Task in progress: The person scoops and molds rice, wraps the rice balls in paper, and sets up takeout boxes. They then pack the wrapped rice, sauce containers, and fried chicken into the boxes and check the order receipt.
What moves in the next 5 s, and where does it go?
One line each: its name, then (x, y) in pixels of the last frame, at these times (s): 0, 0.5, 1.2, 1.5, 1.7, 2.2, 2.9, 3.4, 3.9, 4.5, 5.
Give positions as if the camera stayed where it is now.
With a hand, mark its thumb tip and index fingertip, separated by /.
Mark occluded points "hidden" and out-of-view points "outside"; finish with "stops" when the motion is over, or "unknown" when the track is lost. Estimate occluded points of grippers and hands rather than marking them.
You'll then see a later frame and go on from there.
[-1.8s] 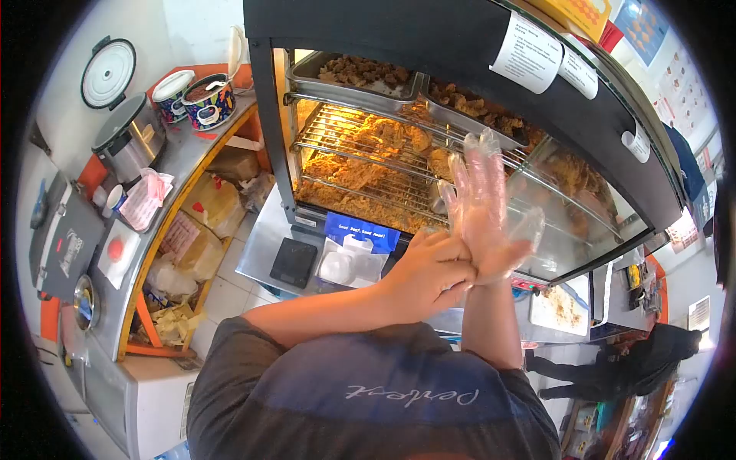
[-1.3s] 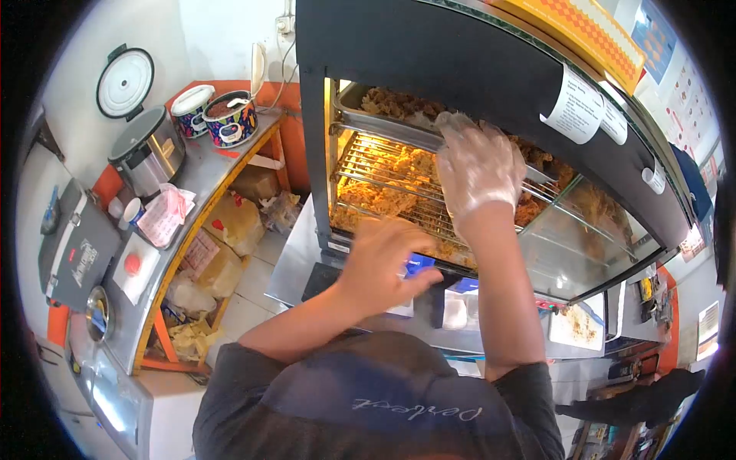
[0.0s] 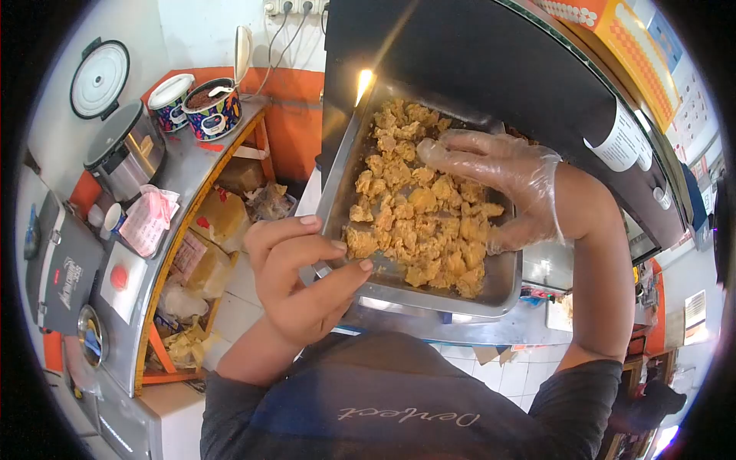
steel tray of fried chicken bites: (423, 205) (443, 201) (476, 207) (467, 201) (466, 199) (466, 203) (461, 205) (474, 198) (455, 187) stops
handful of fried chicken bites: hidden (501, 204) (608, 279) (505, 306) (496, 311) (487, 317) stops
left hand: (361, 272)/(362, 266) (368, 268)/(378, 253) (405, 248)/(391, 219) (391, 229)/(389, 201) (392, 230)/(386, 199) (387, 234)/(382, 202) (381, 229)/(379, 204) (401, 225)/(400, 201) (388, 250)/(398, 245) stops
right hand: (489, 233)/(431, 157) (481, 218)/(457, 184) (557, 288)/(566, 273) (495, 315)/(488, 307) (489, 322)/(480, 319) (486, 328)/(483, 322) (497, 313)/(492, 310) (495, 311)/(496, 309) (502, 200)/(477, 177) (497, 211)/(477, 191) (488, 212)/(477, 194)

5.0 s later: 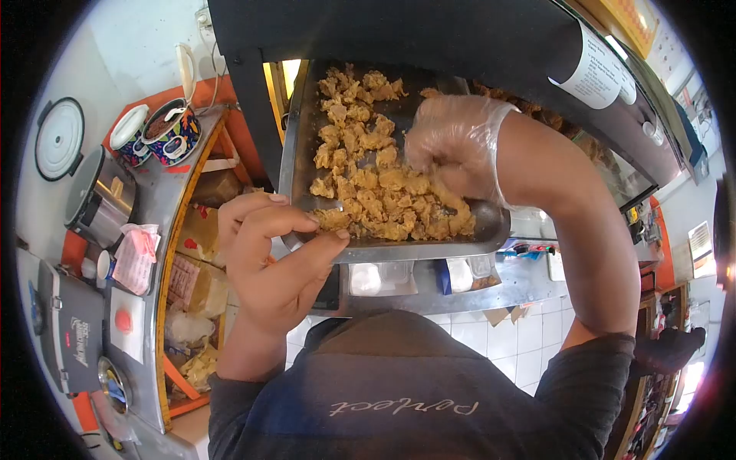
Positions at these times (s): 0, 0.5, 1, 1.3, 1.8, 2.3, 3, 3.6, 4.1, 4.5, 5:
steel tray of fried chicken bites: (391, 161) (390, 158) (391, 112) (424, 106) stops
blue takeout box with rice and chicken: (469, 274) (469, 274) (469, 274) (469, 274) (477, 262) (476, 263) (475, 264) (456, 265) (470, 269) (501, 294) (489, 295)
blue takeout box with rice: (381, 277) (381, 277) (381, 277) (381, 277) (381, 277) (381, 277) (381, 277) (380, 258) (372, 264) (421, 278) (444, 275)
handful of fried chicken bites: (437, 167) (451, 139) (527, 251) (487, 276) (487, 283) (484, 283) (483, 285) hidden hidden hidden hidden
left hand: (333, 248)/(341, 240) (327, 232)/(335, 218) (307, 126)/(311, 104) (409, 179)/(407, 136) (475, 301)/(477, 287) (484, 294)/(483, 286) (481, 299)/(482, 292) (423, 284)/(413, 270) (358, 264)/(350, 264) (401, 273)/(394, 270) (431, 276)/(432, 263)
right hand: (446, 180)/(427, 162) (461, 154)/(441, 151) (512, 260)/(515, 250) (485, 279)/(482, 273) (494, 291)/(486, 286) (489, 286)/(483, 281) (494, 290)/(491, 287) (483, 275)/(482, 267) (497, 279)/(498, 269) (524, 299)/(523, 285) (512, 301)/(514, 286)

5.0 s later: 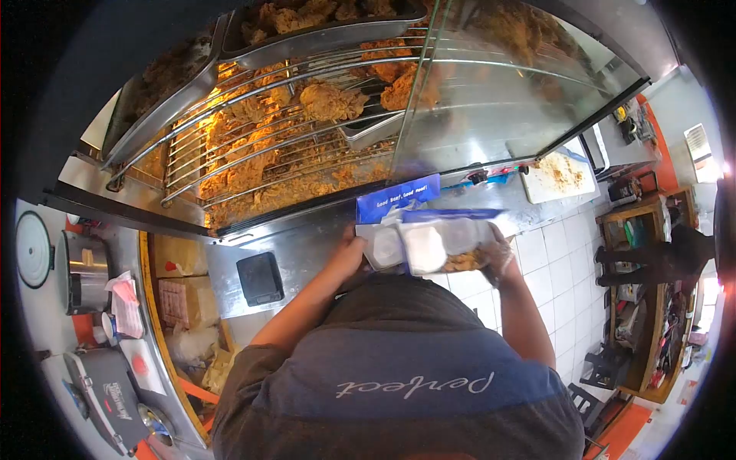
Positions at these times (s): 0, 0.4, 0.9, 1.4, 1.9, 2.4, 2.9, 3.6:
blue takeout box with rice and chicken: (446, 243) (379, 225) (362, 237) (393, 245) (471, 232) (562, 209) (577, 171) (566, 130)
blue takeout box with rice: (389, 230) (348, 229) (308, 226) (335, 222) (415, 196) hidden hidden hidden
white order receipt: hidden hidden hidden (637, 42) (682, 257) (685, 260) (664, 201) (583, 158)
left hand: (366, 239)/(367, 222) (336, 228)/(358, 224) (321, 242)/(344, 236) (347, 245)/(373, 237) (461, 274)/(455, 233) (553, 216)/(560, 220) (573, 173)/(576, 174) (563, 132)/(561, 132)
right hand: (476, 247)/(477, 225) (423, 225)/(427, 208) (621, 90)/(633, 78) unknown

